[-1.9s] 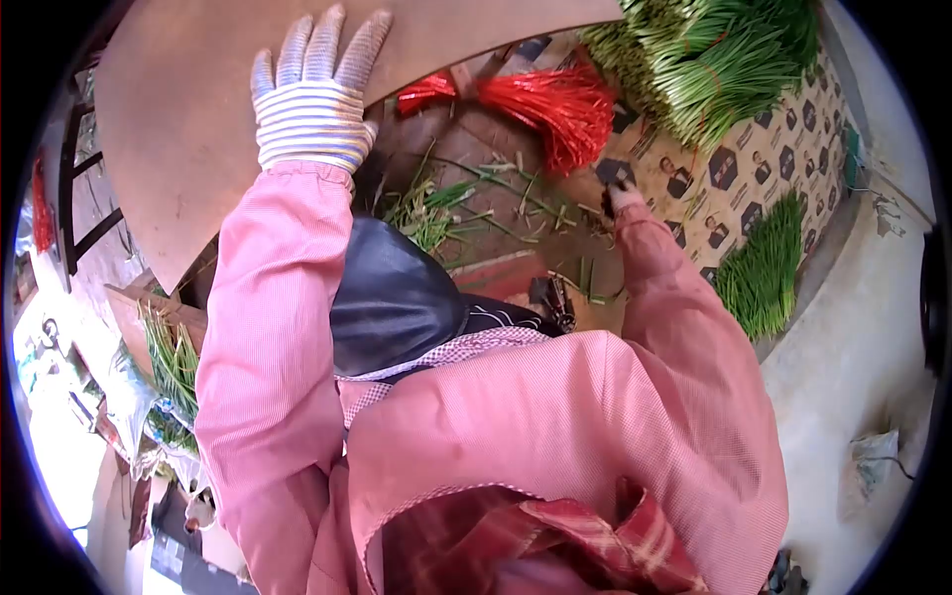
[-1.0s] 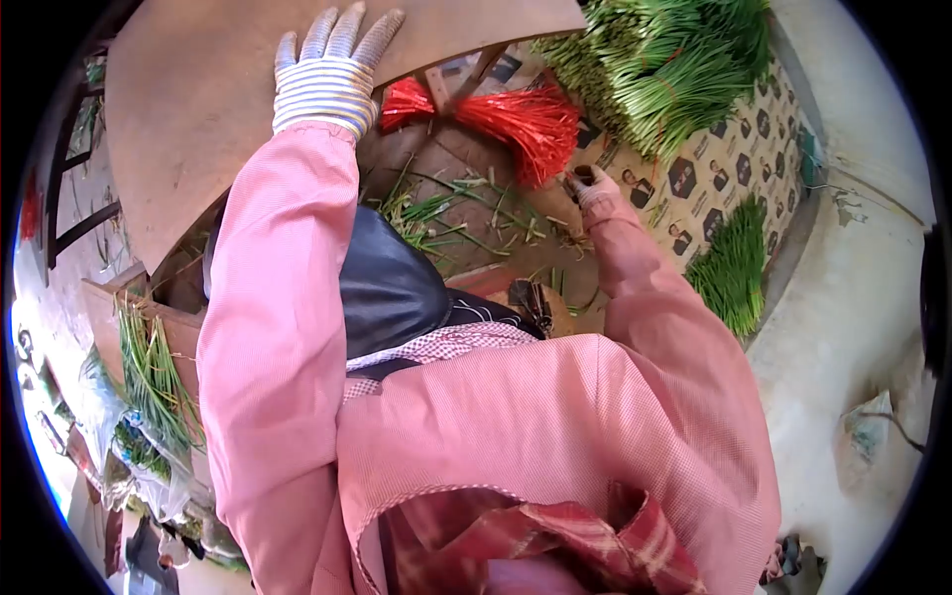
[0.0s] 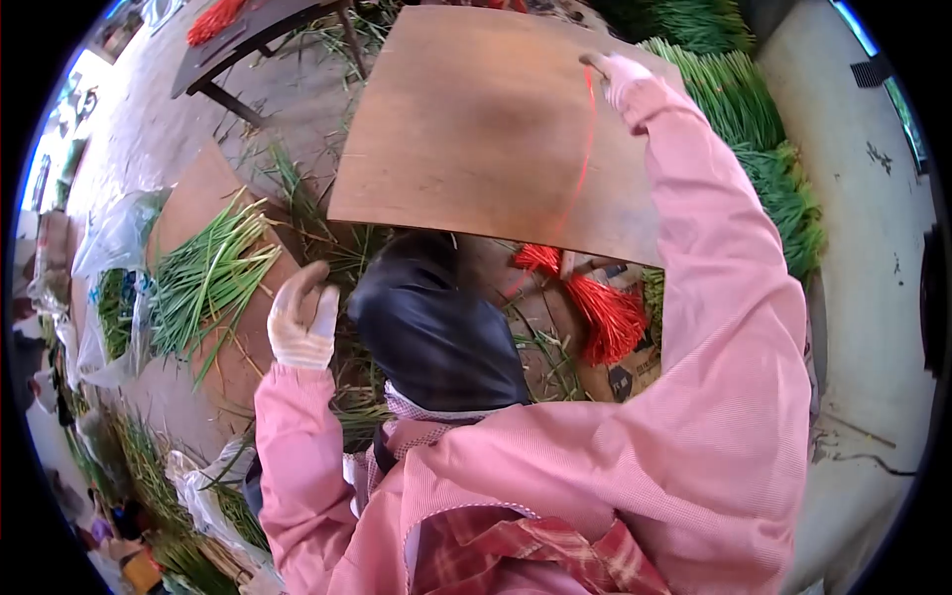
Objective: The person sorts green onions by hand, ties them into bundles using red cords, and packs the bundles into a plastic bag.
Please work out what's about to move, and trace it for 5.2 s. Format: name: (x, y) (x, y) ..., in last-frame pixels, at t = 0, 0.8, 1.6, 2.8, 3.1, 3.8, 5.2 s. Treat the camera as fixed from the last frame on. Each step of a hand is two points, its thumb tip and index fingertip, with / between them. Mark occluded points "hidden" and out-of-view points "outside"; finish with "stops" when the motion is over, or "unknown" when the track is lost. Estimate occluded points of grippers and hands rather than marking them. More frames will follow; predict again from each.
red cord: (586, 146) (548, 169) stops
bunch of green onions: hidden hidden (221, 253) (217, 455) (237, 470) (251, 444) (209, 467)
left hand: (331, 293)/(322, 271) (294, 393)/(284, 376) (279, 431)/(264, 419) (233, 430)/(233, 413) (243, 445)/(244, 432) (272, 423)/(277, 408) (210, 448)/(217, 444)
right hand: (602, 88)/(582, 66) (262, 264)/(259, 248) (271, 236)/(290, 240) (241, 279)/(233, 264) (197, 251)/(202, 239) (253, 388)/(254, 372) (270, 303)/(267, 284)

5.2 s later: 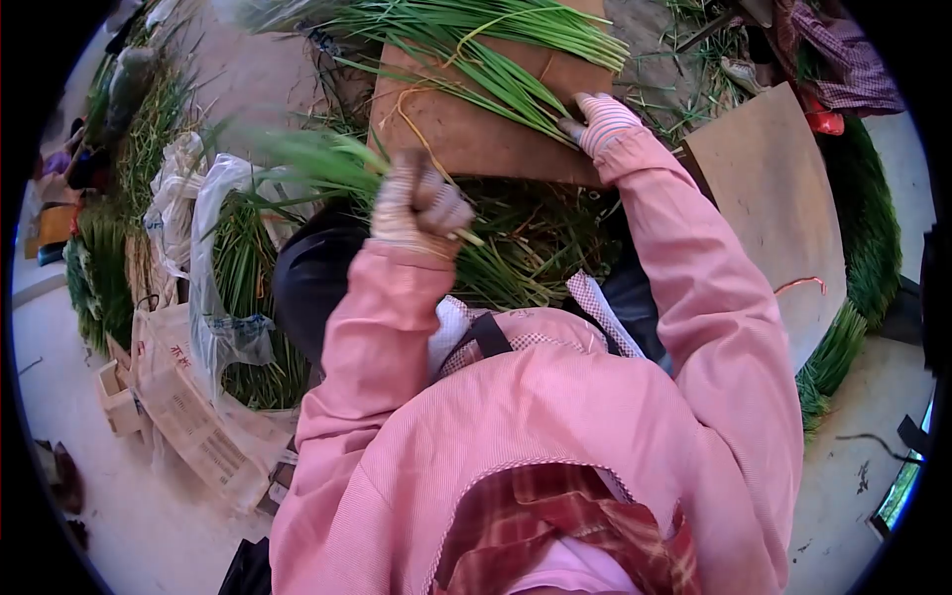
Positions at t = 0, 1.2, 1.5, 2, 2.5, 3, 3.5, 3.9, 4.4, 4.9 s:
bunch of green onions: (357, 171) (437, 158) (226, 197) (387, 171) (356, 173) (419, 173) (370, 134) (356, 98) (271, 184) (439, 178)
left hand: (396, 154)/(412, 159) (484, 190)/(481, 188) (292, 153)/(294, 139) (444, 185)/(452, 186) (435, 196)/(442, 193) (460, 193)/(468, 185) (422, 116)/(436, 109) (402, 83)/(405, 87) (362, 163)/(359, 141) (506, 207)/(519, 196)
right hand: (570, 117)/(578, 102) (527, 265)/(516, 245) (558, 138)/(560, 123) (564, 133)/(573, 108) (562, 105)/(569, 96) (523, 243)/(518, 236) (574, 81)/(588, 53) (584, 63)/(591, 53) (592, 54)/(597, 44) (571, 210)/(566, 218)

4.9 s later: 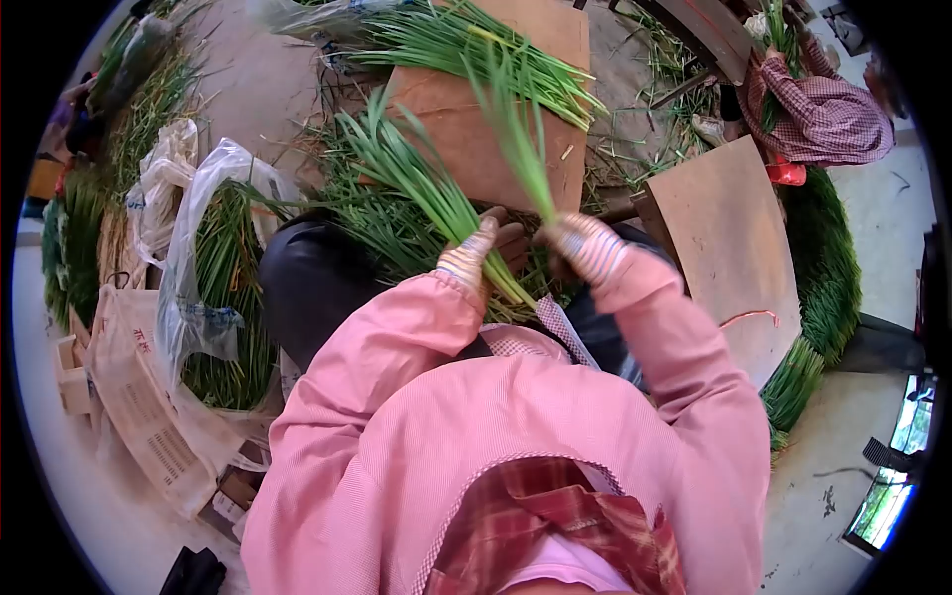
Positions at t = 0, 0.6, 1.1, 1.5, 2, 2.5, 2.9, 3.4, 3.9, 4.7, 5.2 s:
bunch of green onions: (431, 190) (297, 132) (377, 175) (430, 180) (336, 172) (378, 182) (146, 181) (362, 172) (393, 117) (354, 133) (194, 131)
single green onion leaf: hidden hidden hidden hidden (452, 135) (514, 175) (526, 254) (526, 254) hidden hidden hidden
single green onion leaf: hidden hidden hidden hidden hidden hidden hidden hidden (452, 113) (492, 140) (489, 180)
left hand: (488, 221)/(498, 216) (384, 137)/(381, 119) (443, 193)/(441, 192) (486, 214)/(481, 217) (396, 182)/(395, 175) (428, 194)/(426, 196) (218, 136)/(232, 139) (423, 171)/(418, 188) (441, 153)/(439, 167) (404, 158)/(404, 174) (259, 110)/(272, 110)
right hand: (544, 229)/(538, 237) (570, 126)/(579, 111) (578, 156)/(577, 165) (502, 259)/(498, 255) (534, 156)/(541, 149) (498, 183)/(486, 190) (553, 252)/(559, 238) (510, 163)/(521, 153) (501, 243)/(501, 239) (459, 195)/(458, 188) (551, 154)/(559, 140)

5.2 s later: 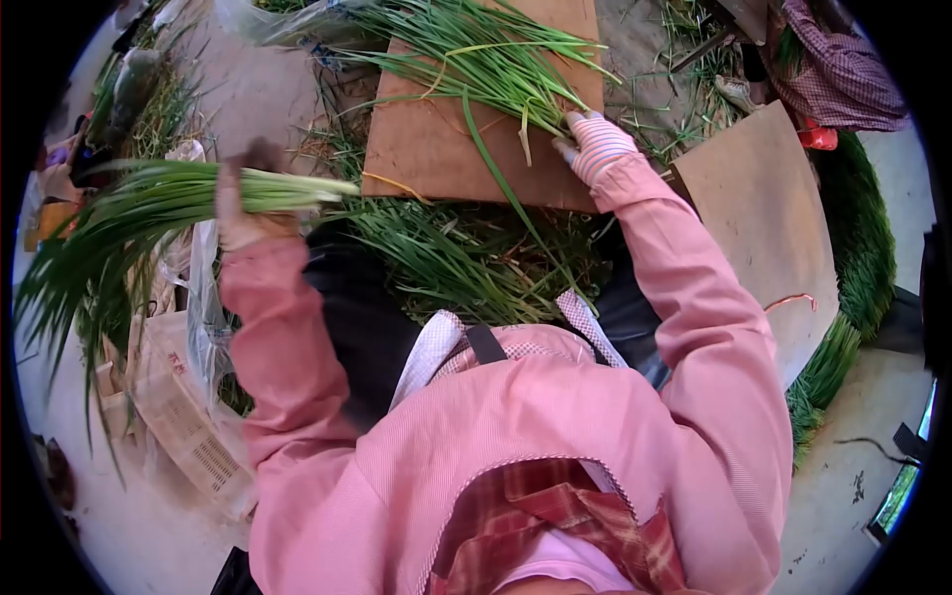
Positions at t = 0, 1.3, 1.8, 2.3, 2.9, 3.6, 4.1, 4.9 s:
bunch of green onions: (171, 196) (390, 196) (283, 181) (325, 193) (402, 201) (281, 140) (336, 152) (391, 159)
left hand: (231, 158)/(246, 152) (461, 220)/(472, 213) (385, 181)/(381, 166) (382, 187)/(386, 189) (471, 231)/(474, 225) (384, 162)/(361, 148) (380, 162)/(383, 148) (451, 185)/(467, 179)
right hand: (564, 143)/(571, 125) (508, 246)/(501, 235) (567, 133)/(573, 122) (598, 106)/(598, 112) (493, 281)/(490, 269) (531, 185)/(532, 178) (620, 41)/(623, 32) (497, 204)/(494, 196)

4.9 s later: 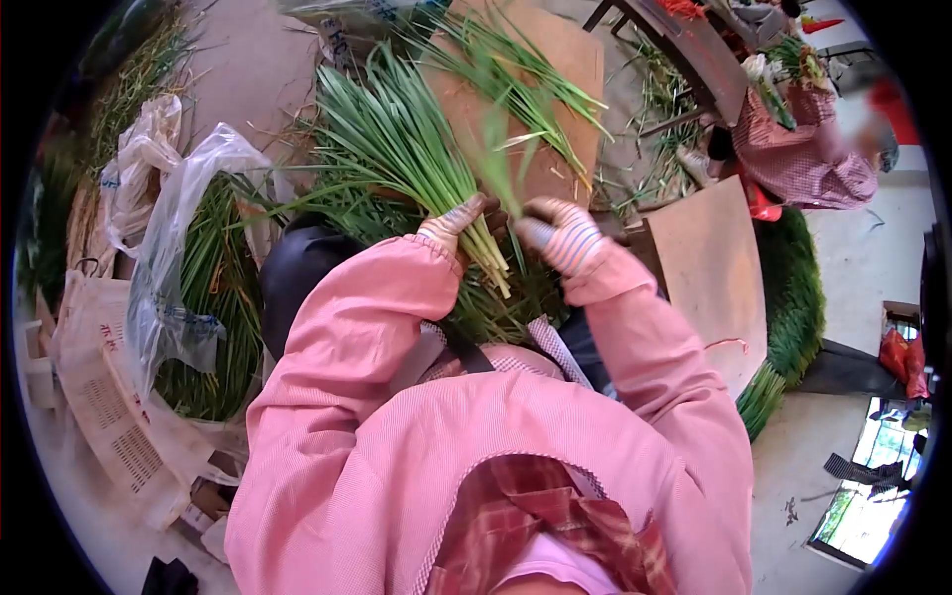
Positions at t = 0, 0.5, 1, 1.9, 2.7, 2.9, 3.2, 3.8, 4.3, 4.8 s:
bunch of green onions: (419, 161) (346, 117) (362, 127) (356, 133) (433, 159) (435, 152) (407, 148) (415, 139) (432, 158) (347, 129)
left hand: (474, 199)/(484, 198) (442, 159)/(438, 151) (429, 151)/(417, 133) (417, 148)/(409, 132) (478, 190)/(474, 188) (485, 194)/(477, 186) (469, 180)/(455, 173) (471, 175)/(462, 168) (474, 198)/(471, 190) (416, 163)/(409, 160)
right hand: (520, 224)/(513, 217) (576, 164)/(582, 153) (553, 193)/(553, 178) (642, 152)/(647, 155) (502, 256)/(500, 239) (496, 234)/(494, 222) (485, 204)/(487, 195) (530, 223)/(521, 224) (485, 235)/(484, 223) (493, 243)/(495, 240)

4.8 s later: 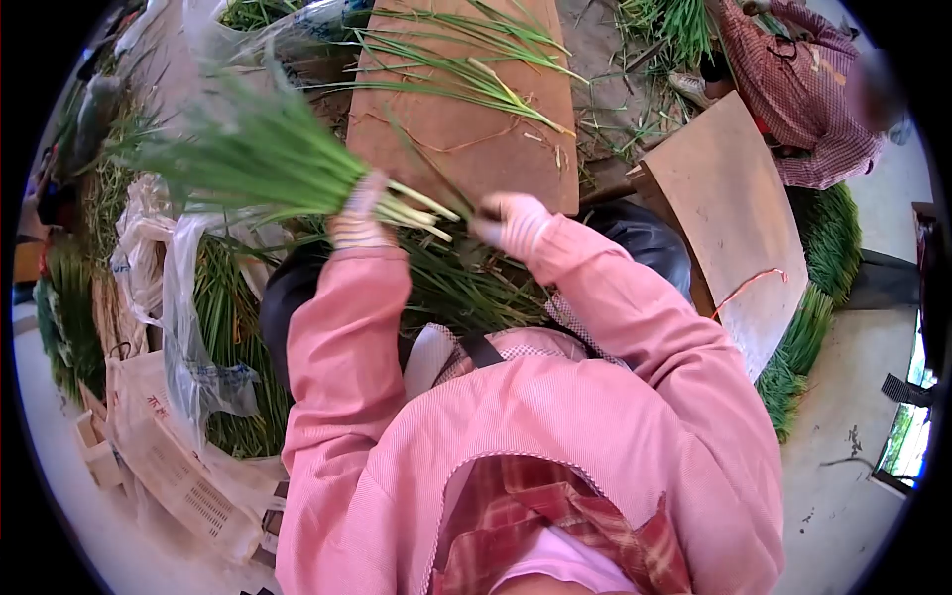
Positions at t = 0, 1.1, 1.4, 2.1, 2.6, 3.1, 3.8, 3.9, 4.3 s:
bunch of green onions: (297, 167) (294, 174) (275, 170) (301, 183) (294, 170) (302, 168) (277, 176) (277, 181) (189, 252)
few green onions with a yellowed leaf: (491, 92) (534, 55) outside (465, 206) (481, 291) (481, 291) (481, 291) (481, 291) hidden
few thin green onions: (513, 33) (513, 33) (513, 33) (513, 33) (513, 33) (514, 42) (539, 32) (554, 12) (491, 229)
left hand: (375, 176)/(369, 174) (356, 172)/(345, 151) (359, 171)/(344, 149) (366, 176)/(360, 175) (334, 167)/(335, 161) (349, 169)/(347, 160) (351, 168)/(340, 155) (349, 173)/(338, 156) (248, 213)/(230, 196)
right hand: (474, 234)/(478, 228) (637, 36)/(639, 21) outside (545, 254)/(535, 241) (568, 47)/(573, 40) (585, 72)/(589, 70) (607, 9)/(611, 6) outside (579, 139)/(577, 128)

